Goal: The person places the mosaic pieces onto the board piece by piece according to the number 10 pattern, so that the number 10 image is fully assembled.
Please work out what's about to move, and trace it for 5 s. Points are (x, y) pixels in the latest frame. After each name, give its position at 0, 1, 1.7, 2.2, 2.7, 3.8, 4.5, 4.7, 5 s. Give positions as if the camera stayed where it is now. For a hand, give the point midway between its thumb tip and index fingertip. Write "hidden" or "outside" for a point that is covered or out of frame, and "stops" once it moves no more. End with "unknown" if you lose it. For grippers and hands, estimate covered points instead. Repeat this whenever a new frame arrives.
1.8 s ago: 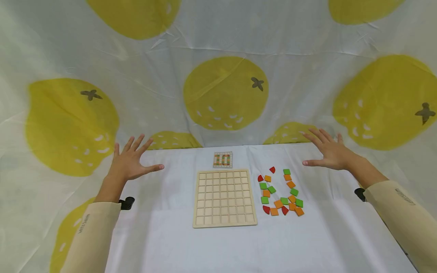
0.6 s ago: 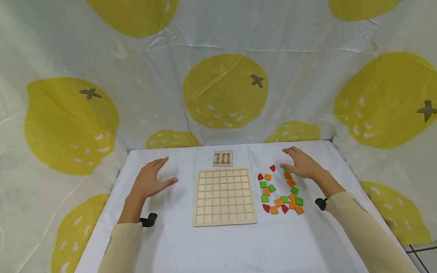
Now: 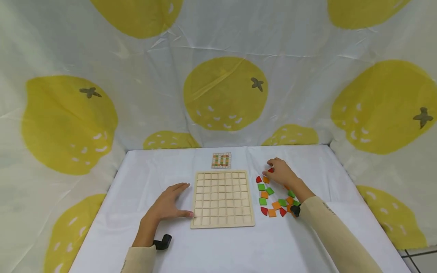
red quarter-circle tile: (271, 170) (271, 171) (270, 170) (259, 169) (239, 176) (235, 180) stops
left hand: (186, 200) (188, 208) stops
right hand: (261, 169) (267, 173) (263, 173) (253, 173) (232, 178) (230, 181) (233, 181) (233, 181) (240, 177)

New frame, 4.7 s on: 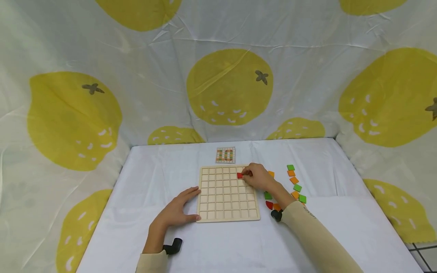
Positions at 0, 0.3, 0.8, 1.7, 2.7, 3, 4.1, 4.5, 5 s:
orange square tile: (271, 174) (271, 174) (271, 174) (267, 171) (234, 175) stops
right hand: (238, 177) (244, 172) (261, 173) (263, 173) (231, 176) (229, 177) (248, 175) (258, 175) (258, 177)

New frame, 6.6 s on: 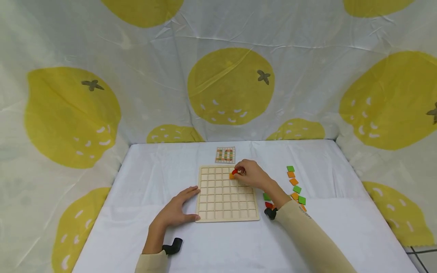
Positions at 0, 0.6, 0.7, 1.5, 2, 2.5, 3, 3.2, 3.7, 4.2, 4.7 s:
red quarter-circle tile: (235, 172) (226, 176) stops
green square tile: (290, 168) (290, 168) (290, 168) (290, 168) (290, 168) (290, 168) (291, 169) (291, 169) (289, 170) (275, 170) (257, 176)
right hand: (230, 174) (220, 178) (220, 177) (224, 176) (249, 171) (278, 169) (287, 170) (288, 171) (285, 171) (271, 172) (252, 177)

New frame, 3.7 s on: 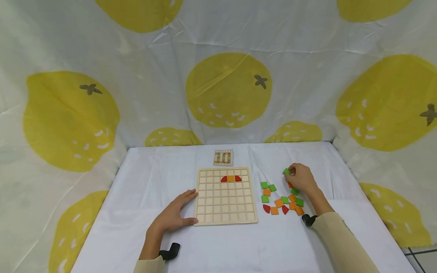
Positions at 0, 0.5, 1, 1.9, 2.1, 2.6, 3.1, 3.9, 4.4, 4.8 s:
green square tile: (287, 172) (273, 172) (255, 178) (239, 184) stops
green square tile: (272, 187) (272, 187) (272, 187) (272, 187) (272, 187) (272, 187) (272, 187) (272, 188) (270, 182) (252, 179)
right hand: (283, 173) (269, 174) (250, 179) (235, 186) (235, 185) (251, 180) (270, 187) (269, 189) (265, 185) (249, 182)

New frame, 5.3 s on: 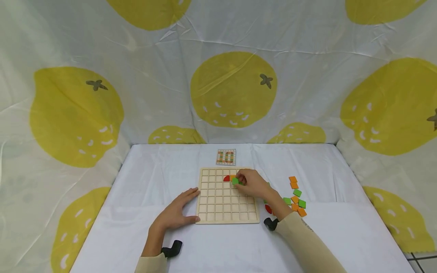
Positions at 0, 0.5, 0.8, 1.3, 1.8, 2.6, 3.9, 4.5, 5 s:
green square tile: (236, 181) (227, 184) stops
orange square tile: (293, 180) (293, 180) (293, 180) (293, 180) (293, 180) (293, 180) (287, 178) (257, 185) (243, 192)
right hand: (231, 184) (224, 186) (223, 187) (223, 186) (241, 180) (278, 178) (285, 180) (254, 187) (240, 194)

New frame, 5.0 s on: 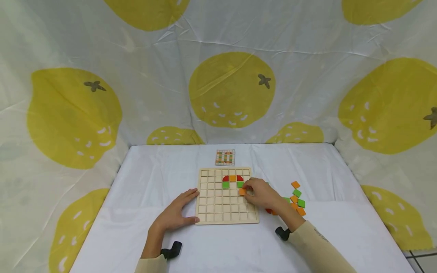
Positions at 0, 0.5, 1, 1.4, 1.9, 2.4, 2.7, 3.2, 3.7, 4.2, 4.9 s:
orange square tile: (296, 185) (296, 185) (296, 185) (296, 185) (296, 185) (296, 184) (296, 185) (294, 184) (283, 181) (260, 179) (230, 189)
right hand: (239, 194) (238, 194) (241, 191) (252, 186) (278, 182) (291, 187) (292, 188) (290, 187) (280, 182) (255, 181) (225, 191)

